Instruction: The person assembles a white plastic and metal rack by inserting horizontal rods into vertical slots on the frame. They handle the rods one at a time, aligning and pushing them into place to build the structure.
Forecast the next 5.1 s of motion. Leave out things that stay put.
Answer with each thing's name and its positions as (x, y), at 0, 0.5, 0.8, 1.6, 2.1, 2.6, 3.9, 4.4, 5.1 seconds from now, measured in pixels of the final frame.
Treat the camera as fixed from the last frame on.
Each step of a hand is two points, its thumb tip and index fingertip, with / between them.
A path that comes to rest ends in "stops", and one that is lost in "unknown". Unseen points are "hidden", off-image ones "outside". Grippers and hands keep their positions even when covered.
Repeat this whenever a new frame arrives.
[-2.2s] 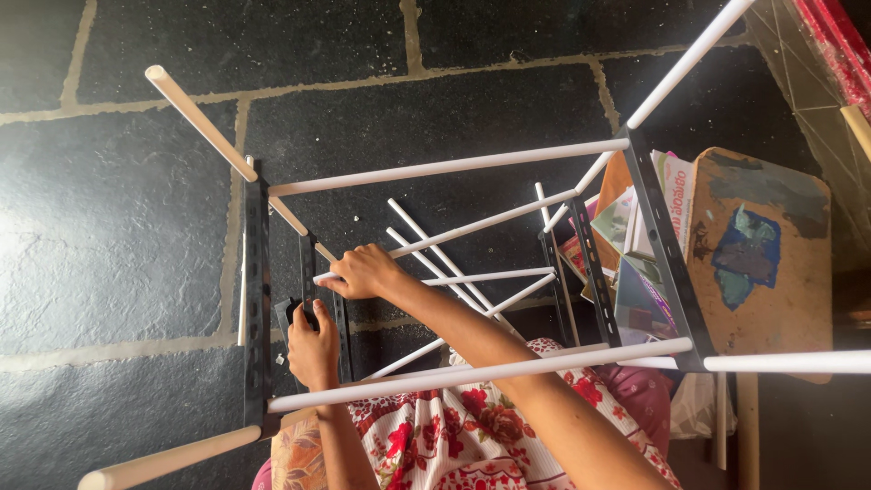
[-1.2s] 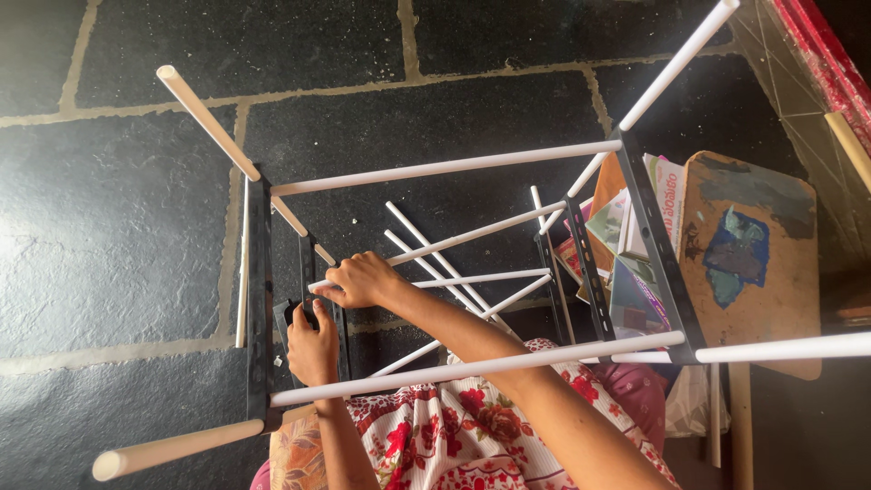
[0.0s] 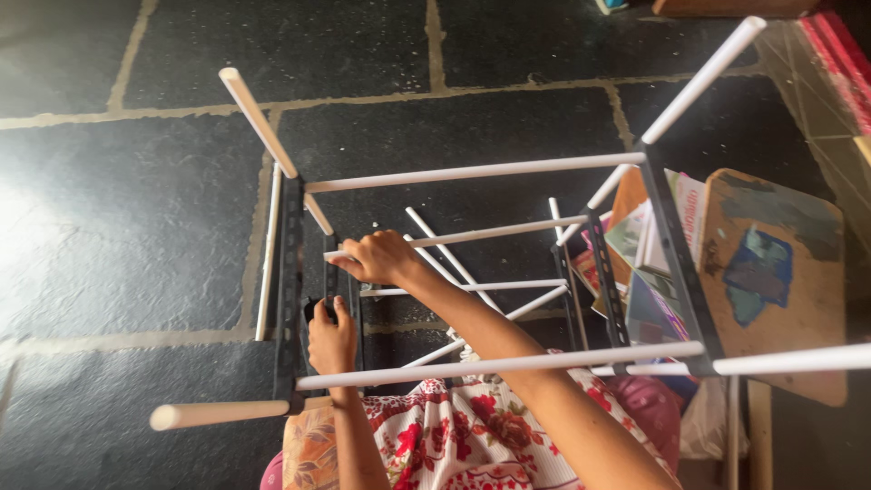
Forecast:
white plastic rod: (456, 238) (469, 228) (471, 230) (472, 231) (464, 225) (465, 227) (456, 230) stops
left hand: (341, 299)/(327, 301) (339, 300)/(319, 284) (339, 253)/(324, 239) (338, 254)/(323, 237) (336, 257)/(324, 239) (338, 256)/(324, 238) (335, 253)/(321, 235) (335, 256)/(324, 242) (335, 255)/(321, 245)
right hand: (332, 262)/(356, 261) (339, 243)/(359, 242) (342, 241)/(362, 241) (344, 245)/(368, 252) (336, 231)/(367, 243) (338, 237)/(370, 249) (332, 242)/(360, 253) (391, 224)/(401, 212) (578, 224)/(588, 219)

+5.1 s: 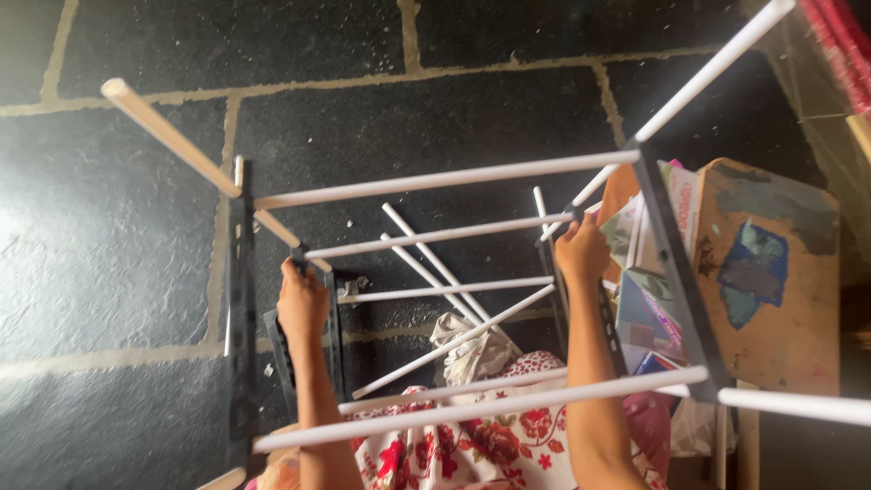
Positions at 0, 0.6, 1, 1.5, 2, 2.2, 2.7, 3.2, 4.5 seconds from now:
black and white rack frame: (460, 299) (472, 293) (472, 293) (478, 298) (475, 296) (472, 293) (448, 305) (450, 307) (435, 315)
white plastic rod: (446, 290) (446, 290) (449, 288) (486, 365) (478, 381) (473, 378) (447, 339) (454, 330) (456, 316)
left hand: (309, 270)/(294, 259) (305, 292)/(270, 276) (332, 386)/(304, 372) (318, 364)/(297, 341) (314, 359)/(298, 338) (316, 359)/(295, 334) (303, 367)/(287, 338) (303, 366)/(283, 339) (579, 286)/(581, 269)
right hand: (573, 223)/(583, 217) (488, 283)/(490, 274) (471, 283)/(468, 281) (481, 332)/(483, 315) (471, 354)/(473, 340) (466, 356)/(469, 340) (455, 332)/(456, 320) (454, 326)/(453, 319) (590, 293)/(599, 277)

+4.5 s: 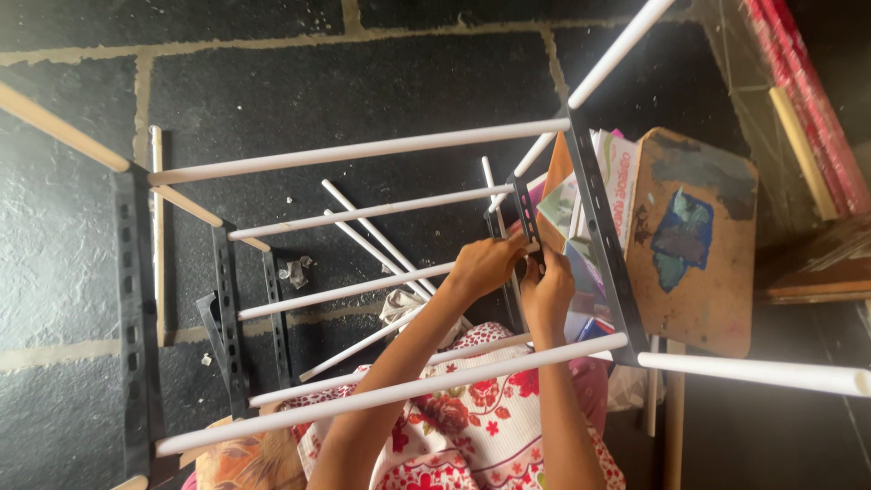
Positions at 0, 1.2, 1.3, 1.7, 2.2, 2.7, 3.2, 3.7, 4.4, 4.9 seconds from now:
black and white rack frame: (381, 286) (408, 277) (411, 275) (413, 276) (409, 272) (421, 277) (395, 323) (395, 323) (409, 261) (410, 274)
white plastic rod: (391, 282) (407, 271) (408, 273) (409, 280) (401, 277) (422, 289) (424, 373) (634, 373) (404, 161) (403, 166)
left hand: (521, 253)/(523, 237) (528, 252)/(527, 231) (532, 255)/(539, 227) (537, 262)/(552, 245) (310, 285)/(297, 266) (246, 302)/(247, 314) (290, 371)/(271, 351) (199, 447)/(176, 436) (181, 196)/(147, 164) (189, 198)/(152, 165)
right hand: (531, 260)/(539, 244) (533, 261)/(536, 244) (536, 264)/(543, 242) (538, 265)/(543, 253) (448, 284)/(448, 261) (394, 291)/(431, 295) (466, 411)/(465, 384) (624, 375)/(642, 343) (369, 172)/(396, 160) (355, 192)/(396, 176)

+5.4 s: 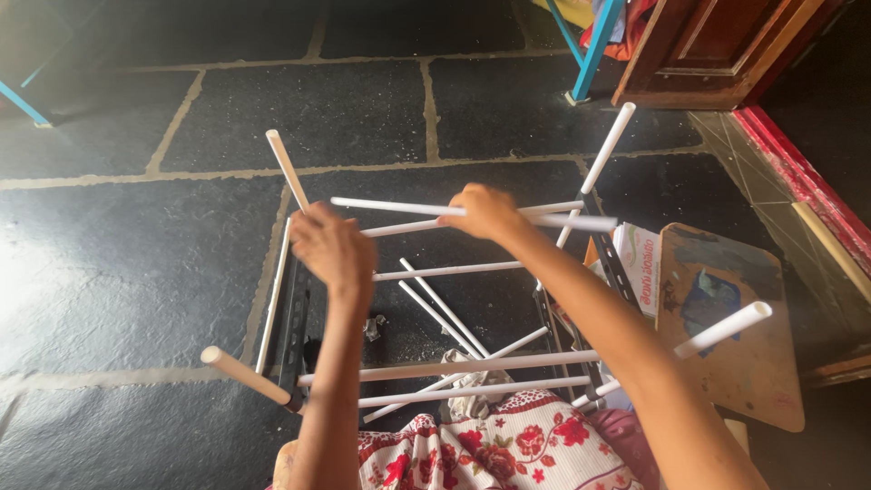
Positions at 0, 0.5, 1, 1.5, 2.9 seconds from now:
white plastic rod: (472, 212) (605, 201) (611, 214) stops
white plastic rod: (446, 222) (449, 218) (450, 217) (446, 218) (429, 241)
left hand: (344, 228)/(320, 218) (533, 215)/(527, 199) (564, 199)/(549, 212) (571, 211)/(570, 202) (531, 205)/(529, 193)
right hand: (437, 224)/(452, 215) (576, 204)/(575, 190) (585, 204)/(583, 186) stops

